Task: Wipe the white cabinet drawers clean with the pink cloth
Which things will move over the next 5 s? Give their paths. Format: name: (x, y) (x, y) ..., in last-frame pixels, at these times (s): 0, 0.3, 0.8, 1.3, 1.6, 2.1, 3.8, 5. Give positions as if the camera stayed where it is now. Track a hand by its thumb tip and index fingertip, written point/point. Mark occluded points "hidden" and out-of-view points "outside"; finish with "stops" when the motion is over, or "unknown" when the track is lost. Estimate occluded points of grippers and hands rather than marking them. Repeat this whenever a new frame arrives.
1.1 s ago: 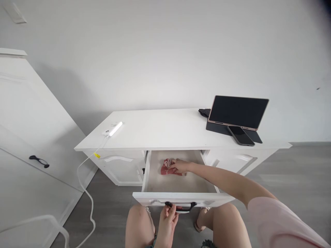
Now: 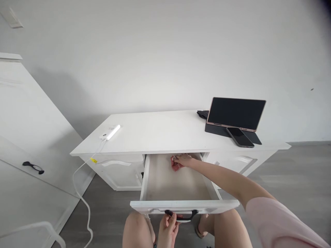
pink cloth: (177, 163) (179, 164) (182, 168) (188, 190) (191, 190) (201, 178) (162, 186) (204, 192)
white drawer with black handle: (184, 207) (183, 207) (182, 208) (181, 208) (182, 208) (179, 191) hidden (178, 184)
left hand: (174, 213)/(174, 218) (174, 213)/(174, 217) (175, 214)/(175, 217) (177, 215)/(175, 218) (177, 214)/(174, 219) (176, 197)/(172, 203) unknown

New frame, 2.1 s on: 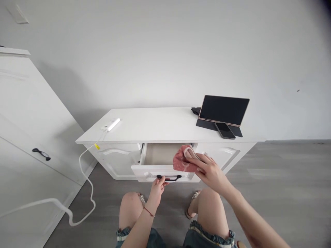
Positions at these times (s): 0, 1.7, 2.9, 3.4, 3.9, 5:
pink cloth: (185, 159) (155, 168) (191, 176) (168, 177) (145, 179) (182, 168)
right hand: (198, 167)/(185, 158) (161, 173)/(154, 165) (186, 176)/(192, 172) unknown

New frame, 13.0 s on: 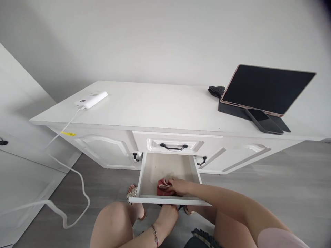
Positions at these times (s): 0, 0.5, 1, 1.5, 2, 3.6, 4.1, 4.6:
pink cloth: (164, 187) (170, 172) (174, 160) (178, 182) (181, 181) hidden (151, 197) (190, 195)
white drawer with black handle: (172, 203) (175, 204) (175, 204) (173, 203) (173, 204) (173, 205) (172, 189) (171, 190)
left hand: (172, 211)/(176, 213) (172, 212)/(176, 211) (172, 212)/(177, 213) (166, 217)/(173, 215) (167, 215)/(170, 213) (159, 205)/(166, 207) (166, 206)/(169, 200) (167, 203)/(164, 198)

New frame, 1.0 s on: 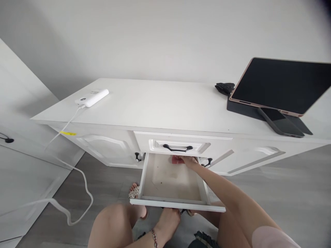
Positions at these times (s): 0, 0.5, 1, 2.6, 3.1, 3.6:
pink cloth: (177, 160) (181, 184) (184, 184) hidden (153, 199) (194, 198)
white drawer with black handle: (177, 207) (175, 205) (175, 207) (176, 209) (175, 192) (173, 192)
left hand: (174, 215)/(179, 216) (169, 220)/(175, 218) (170, 218)/(172, 217) (161, 208)/(168, 211) (168, 209)/(171, 203) (170, 206)/(167, 200)
right hand: (183, 162)/(177, 157) (186, 190)/(178, 179) (195, 192)/(182, 182) unknown

